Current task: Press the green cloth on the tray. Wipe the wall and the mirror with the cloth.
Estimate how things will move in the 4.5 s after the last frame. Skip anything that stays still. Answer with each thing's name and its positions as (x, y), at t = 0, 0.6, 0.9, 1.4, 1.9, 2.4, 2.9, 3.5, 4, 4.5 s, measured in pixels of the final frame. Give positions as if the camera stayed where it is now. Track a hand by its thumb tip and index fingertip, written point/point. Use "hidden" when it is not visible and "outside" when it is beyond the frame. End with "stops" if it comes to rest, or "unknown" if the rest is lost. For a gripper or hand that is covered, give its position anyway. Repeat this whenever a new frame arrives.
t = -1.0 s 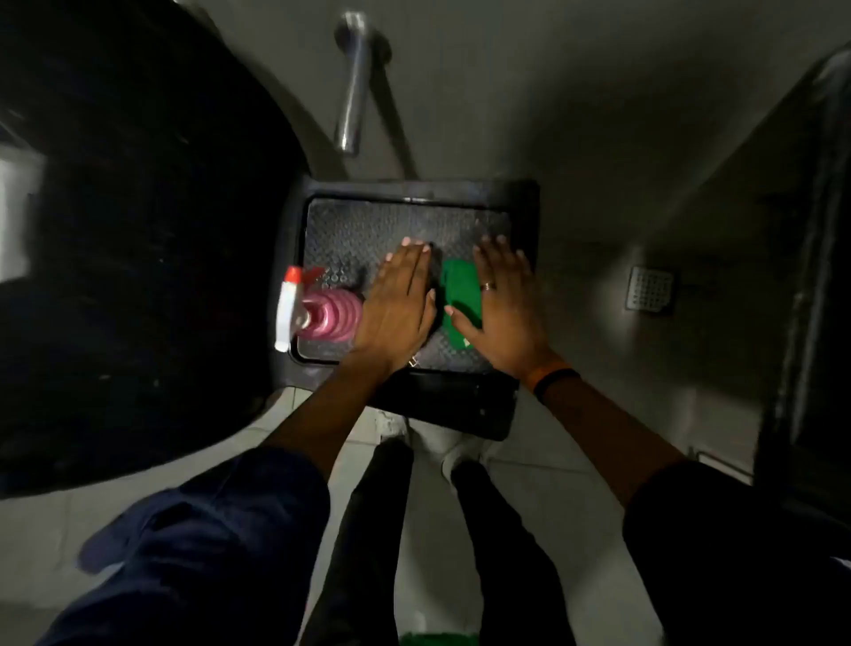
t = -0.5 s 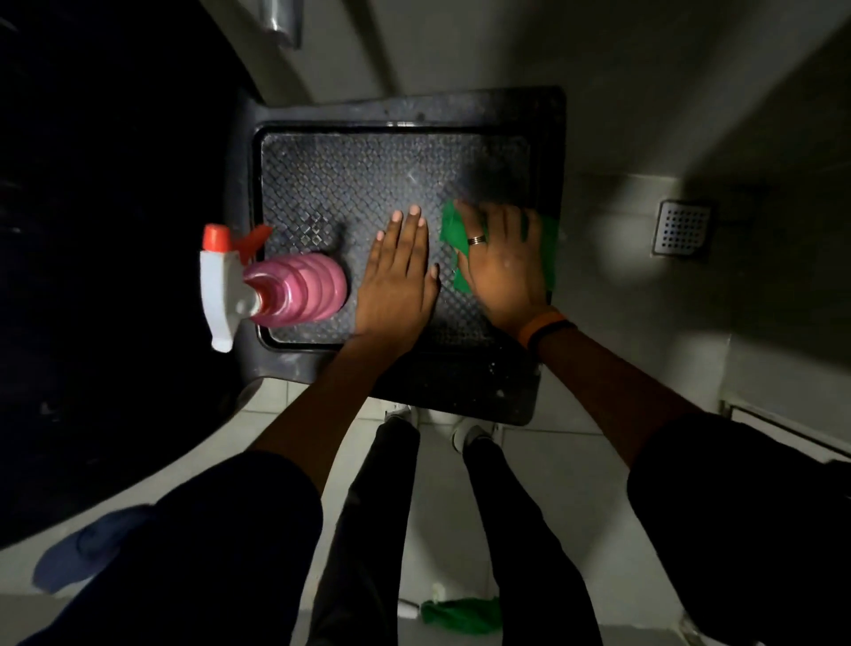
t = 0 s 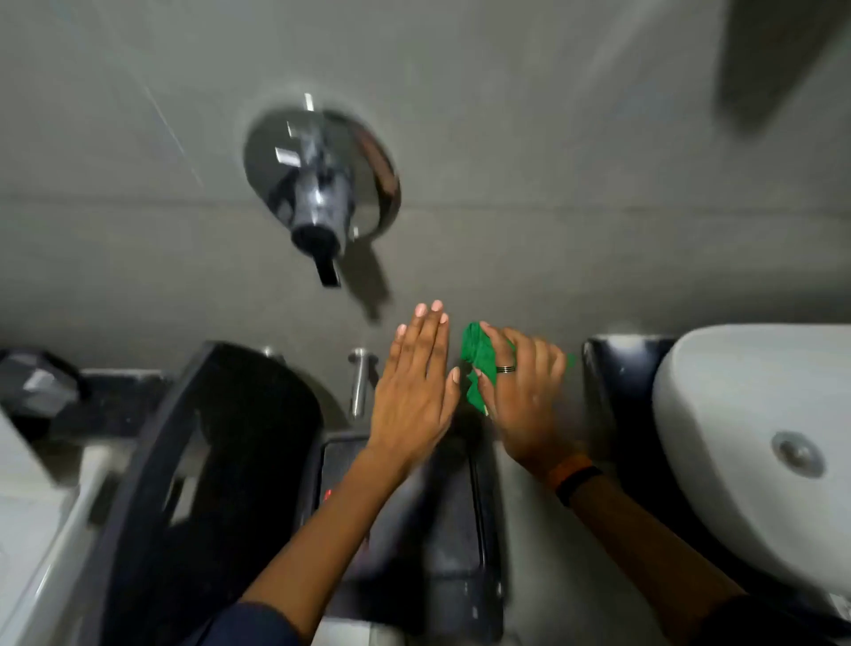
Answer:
green cloth: (497, 368) hidden hidden hidden hidden hidden hidden outside outside outside

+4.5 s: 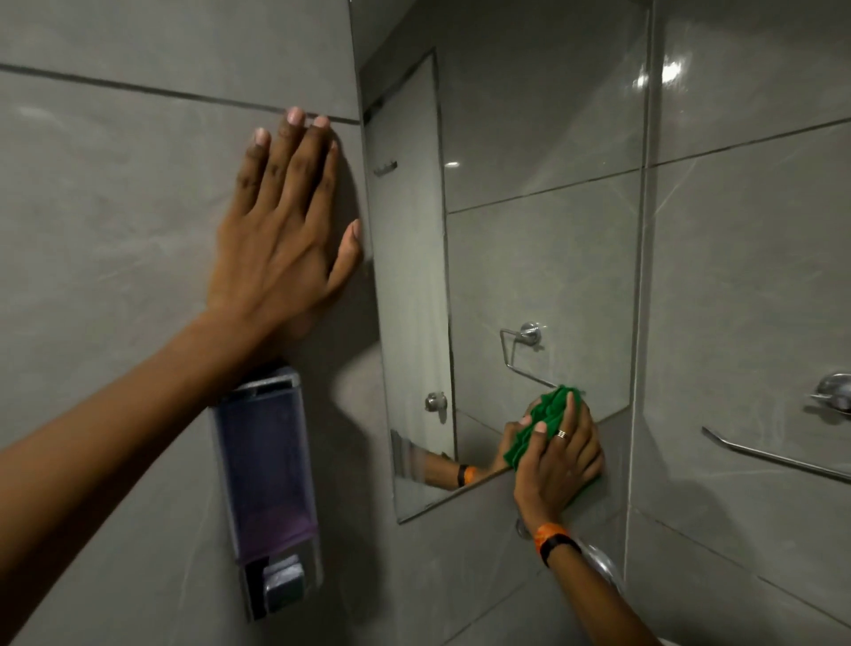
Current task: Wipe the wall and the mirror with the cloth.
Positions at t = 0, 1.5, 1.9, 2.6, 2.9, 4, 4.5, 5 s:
green cloth: (552, 433) (433, 227) (426, 75) outside outside outside outside (385, 204)
left hand: (360, 217)/(322, 122) (308, 201)/(280, 126) (308, 203)/(279, 132) (301, 193)/(264, 109) (54, 16)/outside (23, 98)/outside (38, 106)/outside (2, 247)/outside
right hand: (542, 428)/(569, 403) (393, 187)/(429, 147) (373, 26)/outside outside outside outside outside (326, 185)/(329, 157)

